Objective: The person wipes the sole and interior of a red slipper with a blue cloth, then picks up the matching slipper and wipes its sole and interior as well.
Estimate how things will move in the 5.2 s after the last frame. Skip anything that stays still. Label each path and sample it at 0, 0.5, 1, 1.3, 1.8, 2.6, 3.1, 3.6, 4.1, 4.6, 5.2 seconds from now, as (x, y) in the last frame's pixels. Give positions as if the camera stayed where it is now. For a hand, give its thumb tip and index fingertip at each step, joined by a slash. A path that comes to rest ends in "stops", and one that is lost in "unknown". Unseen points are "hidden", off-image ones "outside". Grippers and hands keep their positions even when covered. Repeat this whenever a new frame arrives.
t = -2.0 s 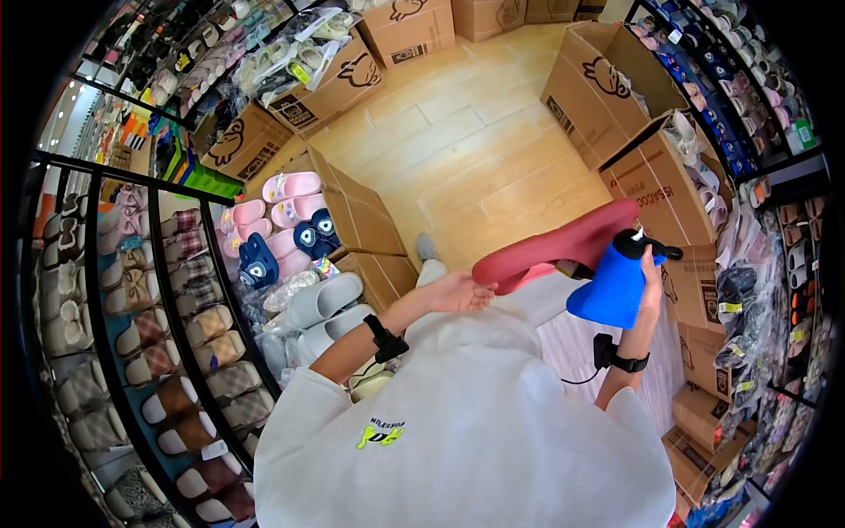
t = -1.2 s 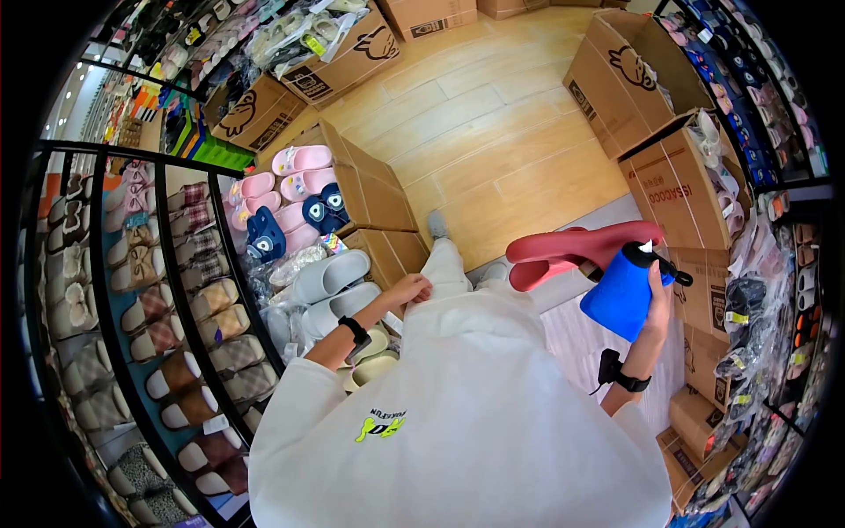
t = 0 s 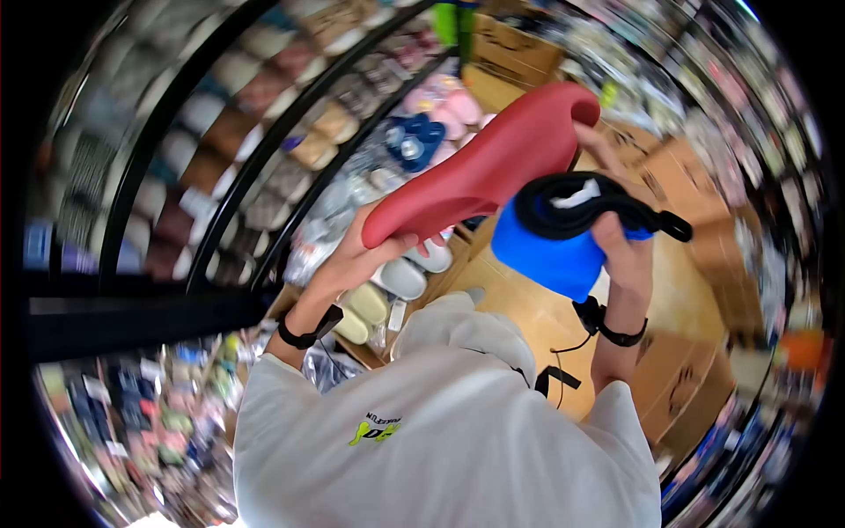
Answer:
red slipper: (486, 166) (225, 371) (256, 431) (294, 416) (288, 430) (307, 445) (327, 432) (325, 436) (329, 431) (345, 434) (353, 435)
red slipper: hidden (297, 379) (291, 424) (290, 389) (248, 389) hidden hidden hidden (319, 392) stops
blue cloth with black trim: (565, 234) (433, 247) (367, 356) (330, 368) (278, 408) (297, 404) (311, 403) (309, 411) (262, 438) (279, 451) (287, 453)
left hand: (412, 240)/(434, 203) (269, 437)/(260, 404) (296, 466)/(284, 449) (329, 448)/(316, 432) (328, 454)/(302, 444) (341, 480)/(325, 447) (331, 438)/(328, 413) (328, 436)/(333, 414) (327, 442)/(335, 421) (334, 447)/(345, 419) (339, 447)/(343, 425)
right hand: (587, 225)/(561, 170) (431, 213)/(421, 194) (344, 352)/(354, 332) (305, 358)/(315, 343) (246, 405)/(247, 391) (255, 407)/(261, 408) (273, 407)/(282, 410) (268, 411)/(279, 419) (272, 440)/(250, 443) (292, 441)/(276, 464) (318, 453)/(297, 472)

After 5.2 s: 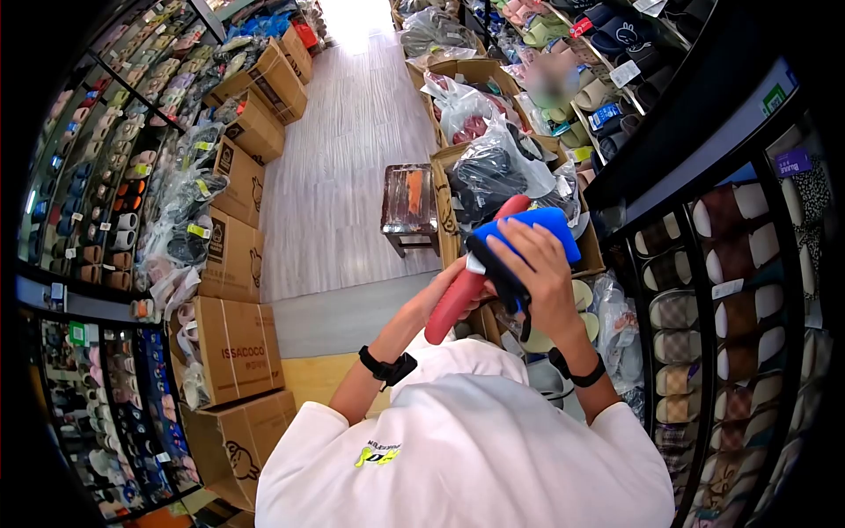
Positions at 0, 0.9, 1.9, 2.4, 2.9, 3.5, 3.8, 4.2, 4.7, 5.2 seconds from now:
red slipper: (465, 282) (495, 232) (466, 257) (452, 236) (474, 213) (473, 235) (475, 248) (471, 248) (470, 254) (460, 270)
red slipper: (532, 304) (540, 298) (512, 296) (487, 287) (508, 267) (533, 264) (533, 265) (531, 257) (531, 260) (533, 270)
blue cloth with black trim: (523, 247) (479, 294) (541, 239) (543, 287) (504, 303) (538, 286) (532, 290) (519, 285) (501, 283) (529, 305)
left hand: (460, 253)/(482, 282) (454, 254)/(475, 283) (446, 240)/(471, 276) (432, 222)/(467, 245) (456, 190)/(478, 226) (456, 216)/(477, 251) (460, 231)/(487, 261) (458, 234)/(479, 265) (459, 240)/(474, 270) (453, 268)/(475, 287)
right hand: (497, 279)/(495, 238) (461, 328)/(437, 309) (534, 239)/(540, 209) (537, 285)/(540, 267) (501, 307)/(510, 298) (543, 291)/(549, 283) (533, 286)/(537, 277) (520, 281)/(521, 270) (512, 284)/(512, 276) (524, 289)/(528, 285)

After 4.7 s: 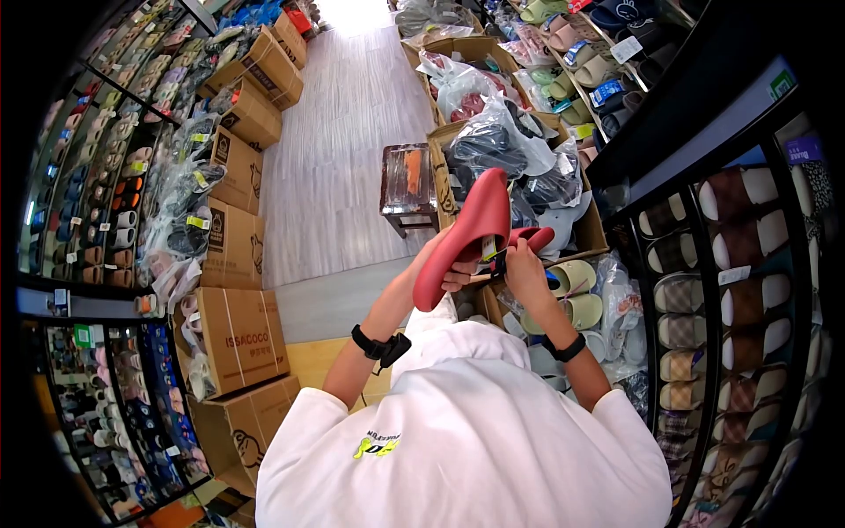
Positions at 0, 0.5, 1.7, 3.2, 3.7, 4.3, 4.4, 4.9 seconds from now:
red slipper: (466, 235) (456, 252) (447, 242) (454, 239) (444, 243) (466, 257) (458, 261) (452, 267)
red slipper: (531, 240) (533, 251) (531, 246) (533, 245) (521, 242) (526, 266) hidden hidden
blue cloth with black trim: (500, 264) (529, 287) (536, 279) (520, 270) (509, 287) (540, 239) (529, 249) (521, 239)
left hand: (454, 221)/(471, 252) (448, 250)/(471, 270) (435, 253)/(467, 266) (444, 245)/(471, 262) (434, 248)/(460, 268) (453, 236)/(481, 281) (455, 247)/(484, 276) (452, 243)/(472, 281)
right hand: (511, 265)/(511, 257) (524, 271)/(528, 266) (529, 258)/(539, 257) (532, 279)/(535, 266) (507, 277)/(512, 259) (532, 253)/(547, 218) (499, 281)/(504, 248) (491, 267)/(491, 228)

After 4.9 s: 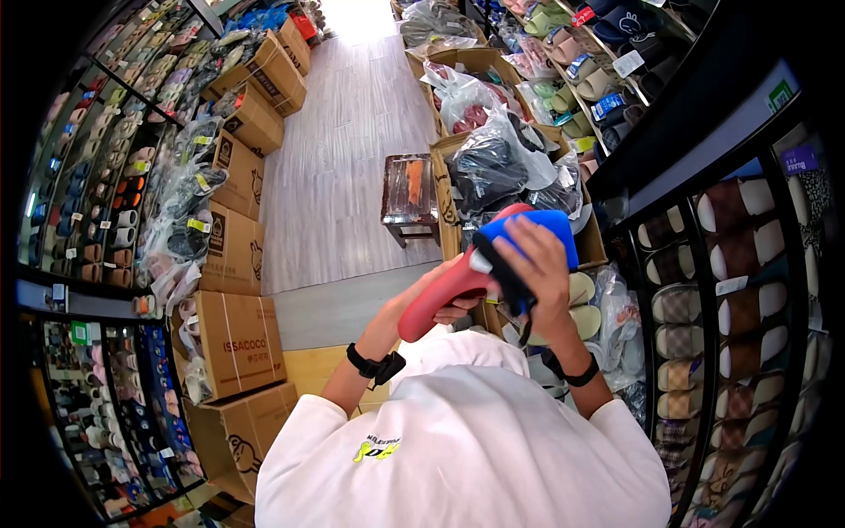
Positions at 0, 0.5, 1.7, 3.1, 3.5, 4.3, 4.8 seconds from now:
red slipper: (456, 277) (457, 284) (434, 305) (491, 212) (449, 282) (491, 213) (447, 302)
blue cloth with black trim: (526, 251) (524, 234) (503, 258) (472, 283) (518, 228) (488, 270) (514, 234)
left hand: (455, 254)/(475, 291) (450, 258)/(470, 301) (451, 261)/(467, 294) (446, 247)/(469, 284) (451, 246)/(471, 284) (455, 246)/(476, 250) (459, 259)/(477, 262)
right hand: (496, 277)/(497, 240) (494, 261)/(498, 218) (465, 300)/(461, 260) (453, 318)/(425, 292) (485, 267)/(483, 223) (464, 321)/(444, 290) (475, 276)/(470, 234)

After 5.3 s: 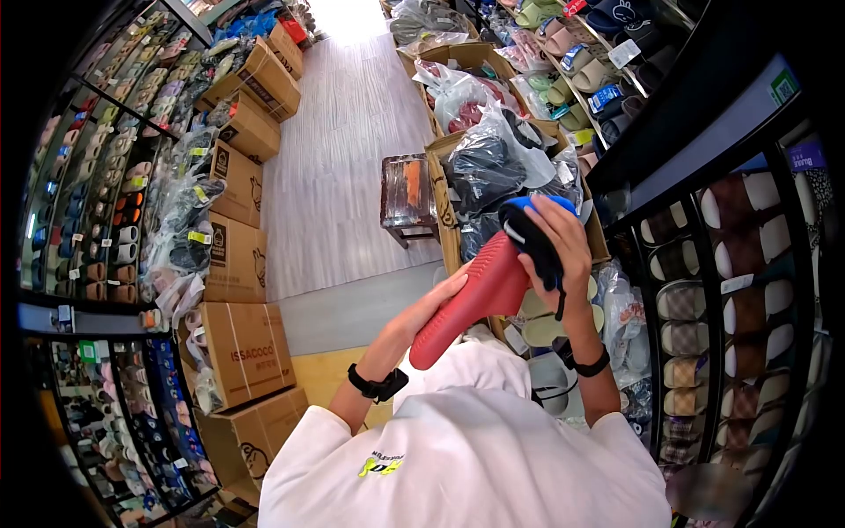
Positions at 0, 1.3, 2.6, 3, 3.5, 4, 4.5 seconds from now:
red slipper: (475, 290) (501, 255) (467, 288) (435, 327) (476, 286) (498, 254) (471, 289)
blue cloth with black trim: (535, 232) (464, 323) (528, 239) (492, 285) (541, 232) (462, 321) (534, 230)
left hand: (466, 271)/(482, 263) (456, 302)/(478, 277) (461, 257)/(484, 280) (453, 268)/(474, 278) (465, 259)/(485, 277) (435, 310)/(455, 280) (458, 264)/(478, 280)
right hand: (516, 250)/(530, 207) (452, 361)/(417, 347) (512, 264)/(511, 219) (461, 333)/(445, 293) (524, 240)/(527, 199) (452, 363)/(415, 348) (521, 233)/(520, 203)

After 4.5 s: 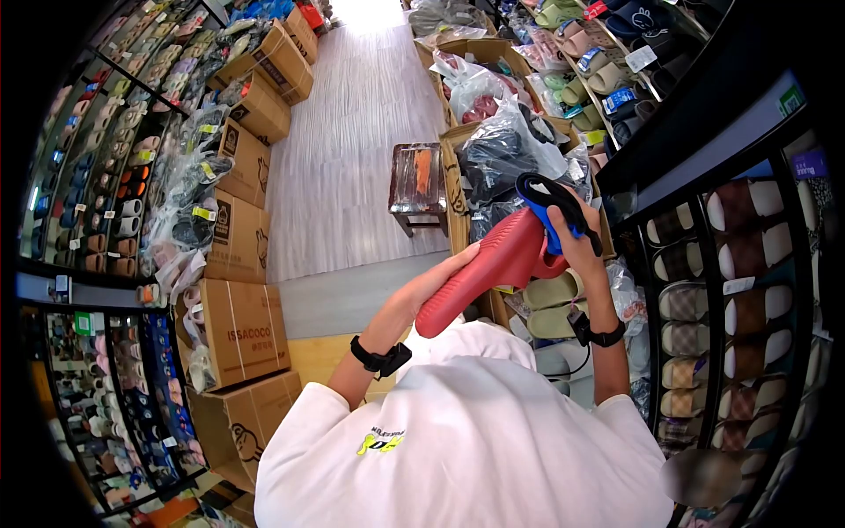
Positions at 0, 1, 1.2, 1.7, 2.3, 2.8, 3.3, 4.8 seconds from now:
red slipper: (486, 267) (479, 273) (447, 313) (477, 269) (460, 262) (469, 243) (460, 253) (445, 281)
red slipper: (549, 265) (561, 255) (563, 254) hidden hidden (555, 247) hidden (506, 275)
blue cloth with black trim: (552, 211) (539, 219) (497, 266) (541, 224) (516, 255) (499, 273) (511, 249) (521, 279)
left hand: (476, 240)/(493, 260) (475, 241)/(489, 270) (470, 253)/(489, 260) (473, 240)/(492, 265) (464, 231)/(494, 249) (459, 235)/(480, 240) (457, 251)/(475, 274) (433, 271)/(457, 296)
right hand: (540, 212)/(539, 185) (515, 238)/(517, 196) (475, 305)/(457, 273) (523, 245)/(520, 209) (498, 291)/(484, 262) (477, 311)/(461, 288) (482, 287)/(487, 248) (514, 280)/(529, 240)

